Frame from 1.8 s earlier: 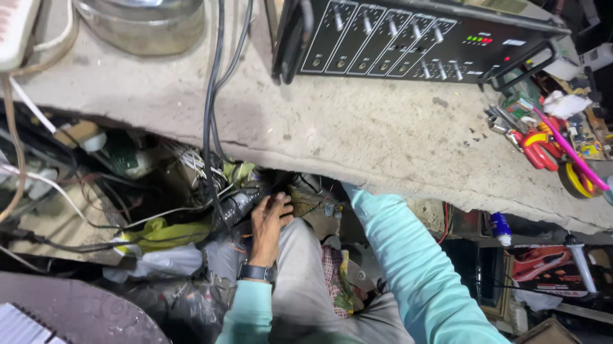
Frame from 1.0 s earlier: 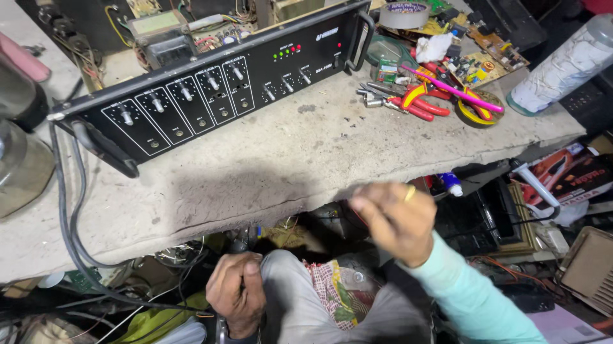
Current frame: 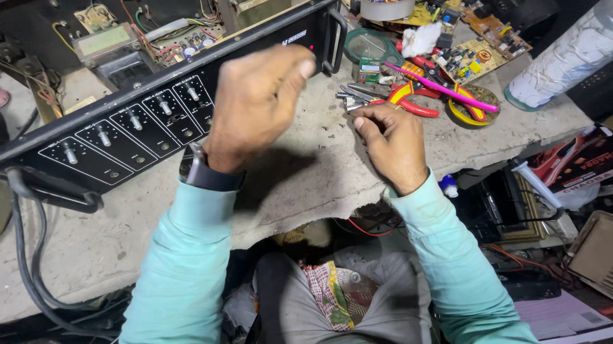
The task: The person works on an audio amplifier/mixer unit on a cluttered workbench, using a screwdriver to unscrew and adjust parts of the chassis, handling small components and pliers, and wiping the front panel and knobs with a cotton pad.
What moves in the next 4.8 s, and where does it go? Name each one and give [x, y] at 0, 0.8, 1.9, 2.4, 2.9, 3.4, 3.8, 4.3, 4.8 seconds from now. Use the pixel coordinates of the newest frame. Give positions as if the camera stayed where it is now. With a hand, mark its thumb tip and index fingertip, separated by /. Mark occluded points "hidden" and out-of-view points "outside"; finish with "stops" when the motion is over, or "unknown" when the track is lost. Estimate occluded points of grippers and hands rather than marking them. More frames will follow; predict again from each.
pink toothbrush: [443, 88] [442, 82] [407, 234] [447, 249] [429, 266] [430, 247] [447, 249] [430, 242] [441, 240]
left hand: [305, 68]/[304, 62] [320, 100]/[325, 107] [400, 245]/[399, 243] [413, 253]/[417, 258] [406, 249]/[410, 254] [401, 255]/[405, 259] [397, 260]/[399, 262] [313, 146]/[302, 144] [343, 139]/[339, 132]
right hand: [360, 121]/[357, 112] [407, 86]/[412, 77] [407, 267]/[405, 237] [445, 287]/[452, 253] [436, 296]/[435, 258] [432, 288]/[431, 253] [440, 270]/[452, 237] [414, 252]/[425, 223] [428, 255]/[432, 227]

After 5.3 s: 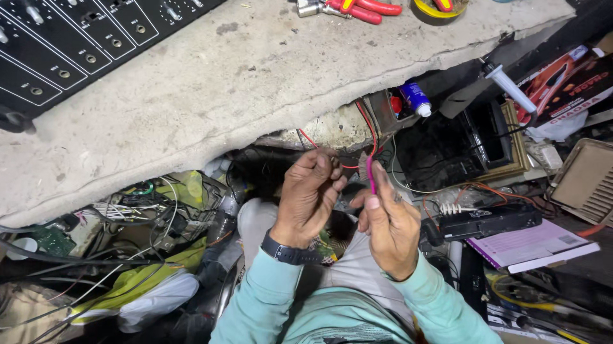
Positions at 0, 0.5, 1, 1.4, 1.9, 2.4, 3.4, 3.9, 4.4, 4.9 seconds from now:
pink toothbrush: [371, 176] [378, 190] [358, 164] [348, 171] [350, 170] [349, 165] [390, 160] [405, 161] [344, 181] [352, 177]
left hand: [322, 157]/[332, 152] [337, 168]/[346, 169] [335, 166]/[346, 166] [337, 167]/[351, 165] [340, 165]/[355, 169] [339, 168]/[352, 169] [259, 43]/[262, 44] [306, 66]/[305, 67] [340, 186]/[347, 184] [335, 184]/[341, 183]
right hand: [373, 198]/[376, 162] [383, 215]/[384, 181] [365, 195]/[364, 163] [354, 200]/[351, 168] [356, 204]/[352, 170] [358, 201]/[349, 167] [385, 181]/[392, 148] [406, 181]/[411, 147] [355, 212]/[349, 184] [361, 205]/[358, 172]

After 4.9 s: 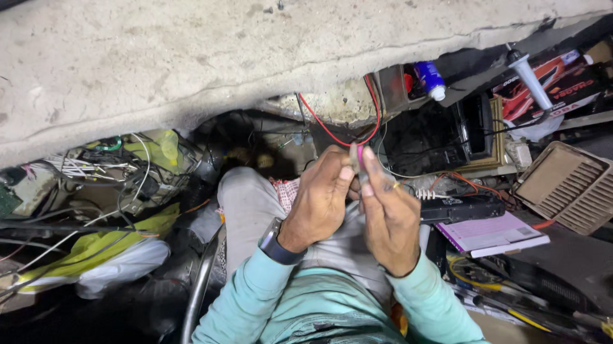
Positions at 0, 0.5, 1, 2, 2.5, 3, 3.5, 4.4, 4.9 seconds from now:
pink toothbrush: [360, 156] [349, 153] [345, 170] [431, 114] [383, 101] [413, 38] outside stops
left hand: [347, 162]/[351, 162] [342, 158]/[347, 153] [333, 137]/[336, 134] outside [351, 111]/[376, 90] [367, 119]/[384, 107] outside outside outside
right hand: [367, 187]/[369, 151] [360, 191]/[355, 153] [375, 194]/[381, 155] [420, 145]/[437, 102] [383, 144]/[395, 98] [412, 84]/[425, 34] outside outside outside

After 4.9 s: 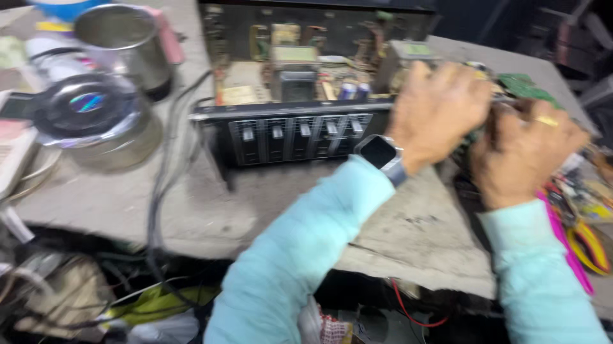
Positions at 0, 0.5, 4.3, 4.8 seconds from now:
left hand: [466, 104]/[472, 91] [479, 101]/[480, 92] unknown
right hand: [491, 132]/[496, 122] [488, 117]/[486, 110] unknown

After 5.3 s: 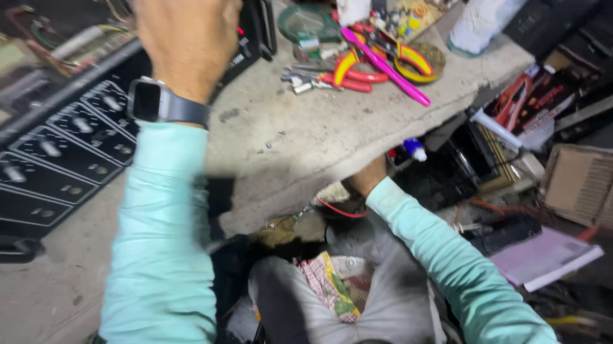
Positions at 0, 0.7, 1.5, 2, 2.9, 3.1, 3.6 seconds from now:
red-handled screwdriver: hidden hidden hidden [395, 263] [374, 280] [393, 236] [368, 263]
left hand: [228, 5]/outside outside outside [330, 214]/[325, 210] [10, 309]/outside [302, 282]/[313, 260] [339, 292]/[339, 281]
right hand: [348, 173]/[349, 162] [317, 157]/[321, 146] [364, 121]/[346, 128] [406, 314]/[393, 298] [372, 296]/[357, 278] [413, 261]/[402, 220] [426, 270]/[382, 249]

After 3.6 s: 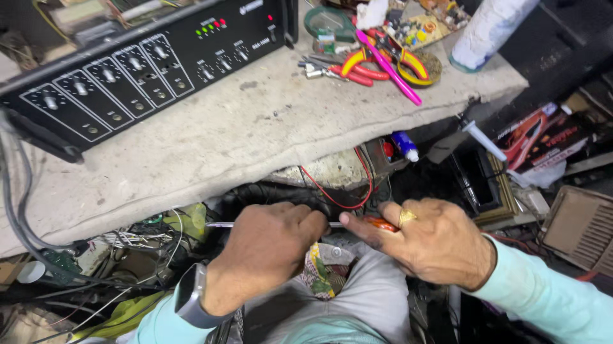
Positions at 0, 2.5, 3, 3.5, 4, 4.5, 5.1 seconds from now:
red-handled screwdriver: [340, 225] [336, 55] [339, 64] stops
right hand: [390, 243]/[353, 215] [346, 90]/[357, 66] [343, 93]/[350, 71] [343, 93]/[349, 71] [344, 92]/[346, 69] [348, 92]/[340, 70] [339, 93]/[348, 67]

